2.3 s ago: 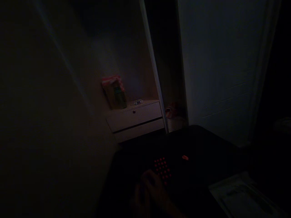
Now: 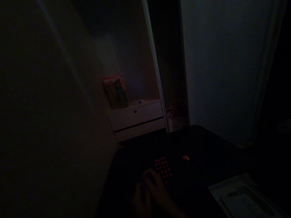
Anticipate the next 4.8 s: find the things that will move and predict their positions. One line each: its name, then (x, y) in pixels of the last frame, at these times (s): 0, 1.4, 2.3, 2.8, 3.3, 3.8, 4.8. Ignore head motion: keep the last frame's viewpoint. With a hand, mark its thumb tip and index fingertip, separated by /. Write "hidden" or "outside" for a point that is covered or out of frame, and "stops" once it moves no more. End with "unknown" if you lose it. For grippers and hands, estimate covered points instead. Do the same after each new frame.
left hand: (146, 185)/(144, 185) (148, 183)/(145, 179) (148, 184)/(148, 186) (148, 185)/(148, 186) (148, 184)/(148, 186) (147, 184)/(148, 184) (148, 185)/(148, 188)
right hand: (145, 177)/(143, 179) (148, 171)/(148, 171) (147, 174)/(143, 173) stops

